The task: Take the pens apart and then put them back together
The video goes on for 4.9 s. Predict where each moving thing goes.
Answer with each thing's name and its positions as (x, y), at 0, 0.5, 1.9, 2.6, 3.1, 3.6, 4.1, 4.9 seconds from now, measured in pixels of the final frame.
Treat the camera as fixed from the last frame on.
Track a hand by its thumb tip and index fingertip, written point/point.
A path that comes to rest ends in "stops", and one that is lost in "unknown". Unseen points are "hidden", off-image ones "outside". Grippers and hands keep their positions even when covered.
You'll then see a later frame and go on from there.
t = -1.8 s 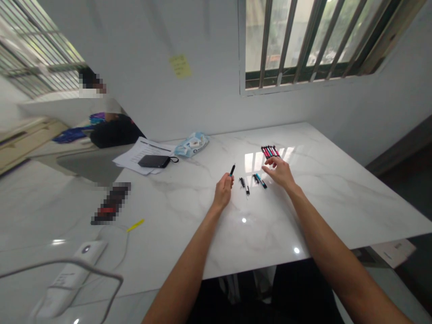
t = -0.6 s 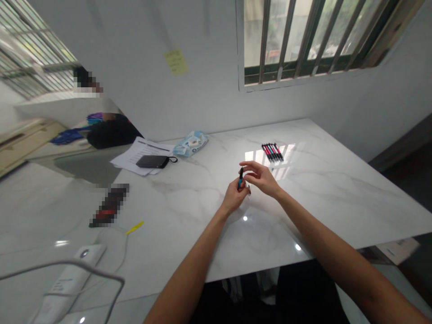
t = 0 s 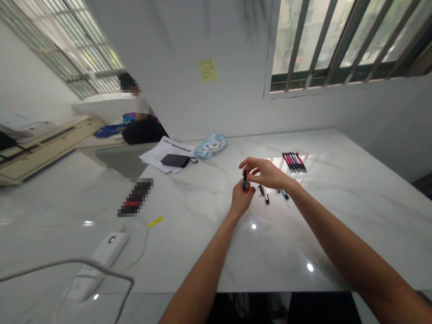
blue pen barrel: (244, 185) (246, 185) (246, 186) (244, 184) (248, 181) (254, 183) (254, 187) (243, 183)
black pen cap: (244, 175) (246, 175) (302, 180) (283, 188) (296, 178) hidden hidden (296, 181)
thin pen refill: hidden hidden (249, 176) (248, 174) (250, 172) (255, 172) (269, 178) (306, 183)
left hand: (252, 189)/(246, 189) (253, 189)/(248, 190) (253, 187)/(247, 190) (251, 185)/(245, 189) (251, 179)/(251, 187) (256, 180)/(256, 189) (264, 186)/(263, 191) (257, 182)/(254, 179)
right hand: (247, 176)/(239, 170) (249, 176)/(239, 166) (302, 185)/(301, 180) (283, 191)/(280, 187) (298, 181)/(297, 177) (281, 178)/(279, 179) (281, 169)/(277, 170) (309, 181)/(308, 180)

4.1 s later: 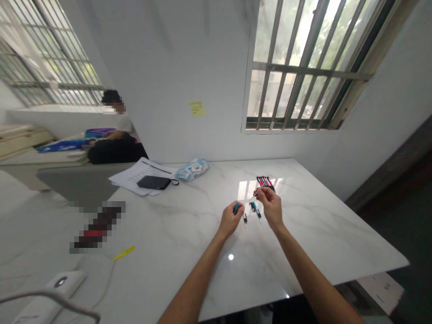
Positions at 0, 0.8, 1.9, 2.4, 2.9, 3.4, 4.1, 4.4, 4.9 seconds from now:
blue pen barrel: (236, 208) (227, 204) (268, 199) (265, 197) (268, 197) (268, 193) (271, 205) (276, 206) (277, 203)
thin pen refill: (248, 199) (278, 203) (273, 208) (272, 207) (272, 208) hidden hidden hidden hidden
left hand: (245, 207)/(244, 211) (239, 203)/(236, 201) (266, 202)/(265, 201) (263, 203)/(264, 200) (266, 201)/(267, 201) (272, 193)/(276, 196) (268, 207)/(264, 203) (275, 213)/(269, 207) (270, 207)/(272, 206)
right hand: (257, 191)/(255, 192) (280, 201)/(279, 201) (275, 209)/(271, 205) (274, 209)/(270, 205) (274, 209)/(270, 205) (269, 207)/(268, 204) (276, 202)/(274, 203) (279, 199)/(274, 199) (281, 205)/(281, 204)

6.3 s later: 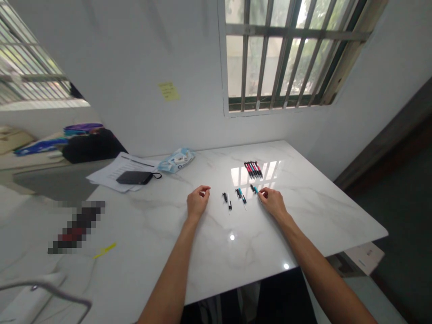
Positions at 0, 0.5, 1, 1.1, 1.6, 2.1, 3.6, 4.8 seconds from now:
red and black pen: (259, 168) (259, 168) (259, 168) (259, 168) (259, 168) (259, 169) (231, 189) (226, 185)
left hand: (208, 191)/(210, 190) (208, 191)/(210, 190) (207, 191)/(210, 190) (208, 191)/(211, 190) (208, 191)/(210, 190) (209, 191)/(211, 191) (225, 191)/(226, 192) (225, 190)/(225, 188)
right hand: (260, 193)/(259, 195) (257, 186)/(256, 184) (251, 182)/(248, 180) (249, 185)/(246, 183) (260, 174)/(258, 173) (266, 175)/(267, 173) (238, 186)/(238, 186) (250, 185)/(251, 181)

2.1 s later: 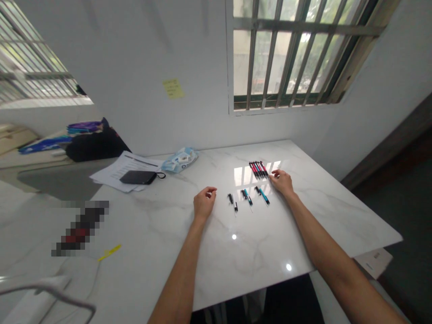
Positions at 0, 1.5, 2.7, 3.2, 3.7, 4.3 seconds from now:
red and black pen: (265, 168) (237, 190) (232, 185) (245, 192) stops
left hand: (215, 192)/(217, 191) (233, 192)/(233, 193) (232, 190)/(232, 189) (247, 198)/(245, 196) stops
right hand: (272, 175)/(273, 173) (245, 187)/(245, 187) (257, 186)/(258, 182) (244, 187)/(245, 187) (246, 190)/(243, 172) (246, 191)/(241, 174)

